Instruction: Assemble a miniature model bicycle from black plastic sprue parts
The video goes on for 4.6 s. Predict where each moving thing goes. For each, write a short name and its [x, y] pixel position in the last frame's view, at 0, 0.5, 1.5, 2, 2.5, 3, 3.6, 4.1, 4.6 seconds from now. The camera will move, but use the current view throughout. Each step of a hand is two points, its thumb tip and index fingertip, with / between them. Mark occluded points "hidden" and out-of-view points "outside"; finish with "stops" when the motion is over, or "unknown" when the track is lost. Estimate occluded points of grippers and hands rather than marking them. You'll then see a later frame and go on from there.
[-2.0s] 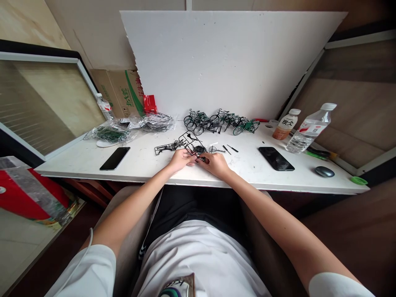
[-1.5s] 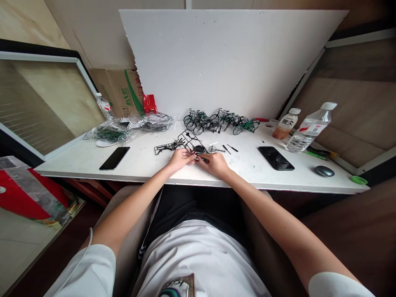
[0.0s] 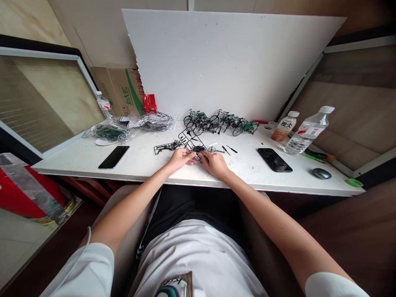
black plastic parts sprue: [192, 143] [190, 144] [182, 141] [183, 142] [187, 148] [186, 151] [190, 151] [196, 149] [198, 147]
left hand: [198, 153]/[195, 156] [198, 151]/[196, 156] [187, 143]/[187, 149] [191, 154]/[188, 155] [191, 163]/[191, 155] [191, 165]/[190, 164] [189, 165]/[191, 163] [190, 160]/[191, 157] [187, 157]/[191, 156]
right hand: [200, 155]/[200, 156] [199, 157]/[197, 154] [205, 152]/[203, 147] [199, 154]/[195, 149] [190, 159]/[191, 155] [187, 162]/[190, 156] [192, 162]/[191, 158] [193, 156]/[196, 163] [192, 153]/[194, 161]

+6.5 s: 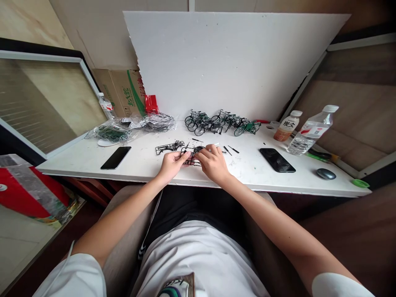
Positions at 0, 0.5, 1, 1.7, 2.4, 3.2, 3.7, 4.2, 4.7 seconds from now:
black plastic parts sprue: [192, 157] [189, 159] [189, 161] [189, 161] [189, 159] [196, 156] [198, 159] [200, 160] [197, 159]
left hand: [190, 153]/[191, 155] [194, 156]/[192, 156] [194, 157]/[192, 161] [195, 157]/[190, 163] [194, 156]/[192, 154] [197, 157]/[196, 153] [197, 159]/[197, 155] [196, 157]/[195, 154] [196, 159]/[193, 160]
right hand: [197, 157]/[194, 157] [192, 160]/[191, 161] [198, 160]/[196, 163] [200, 160]/[196, 165] [199, 157]/[196, 161] [199, 154]/[195, 152] [196, 156]/[197, 154] [195, 153]/[197, 148] [197, 155]/[195, 154]

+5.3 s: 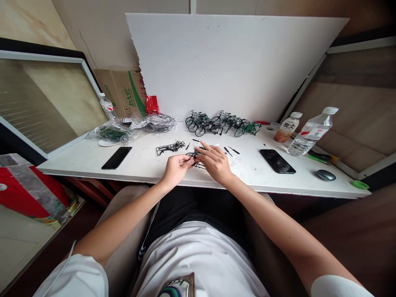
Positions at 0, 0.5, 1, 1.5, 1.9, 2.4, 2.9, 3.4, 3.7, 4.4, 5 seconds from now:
left hand: [198, 159]/[195, 160] [203, 164]/[199, 157] [203, 164]/[199, 153] [197, 161]/[198, 151] [197, 162]/[196, 153] [197, 157]/[196, 156] [197, 158]/[194, 158] [199, 160]/[197, 160] [200, 161]/[196, 161] [195, 157]/[194, 158] [197, 161]/[196, 161]
right hand: [200, 158]/[194, 159] [199, 157]/[197, 158] [201, 156]/[197, 158] [200, 156]/[196, 157] [198, 157]/[194, 156] [198, 157]/[195, 155] [197, 159]/[191, 157] [199, 156]/[196, 157] [201, 155]/[197, 157] [195, 161]/[194, 155] [204, 149]/[200, 155]

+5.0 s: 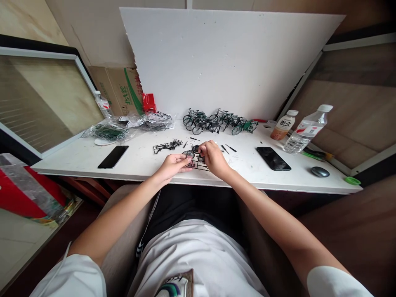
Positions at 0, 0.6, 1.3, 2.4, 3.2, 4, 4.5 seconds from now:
black plastic parts sprue: [196, 159] [187, 150] [191, 149] [199, 149] [197, 149] [196, 154] [195, 156]
left hand: [194, 159]/[193, 159] [178, 150]/[177, 150] [181, 147]/[181, 146] [187, 151]/[183, 152] [188, 154]/[185, 154] stops
right hand: [201, 147]/[197, 153] [207, 150]/[205, 147] [195, 156]/[190, 147] [194, 161]/[190, 164] [194, 161]/[190, 155] [190, 165]/[191, 161] [191, 162]/[191, 160]

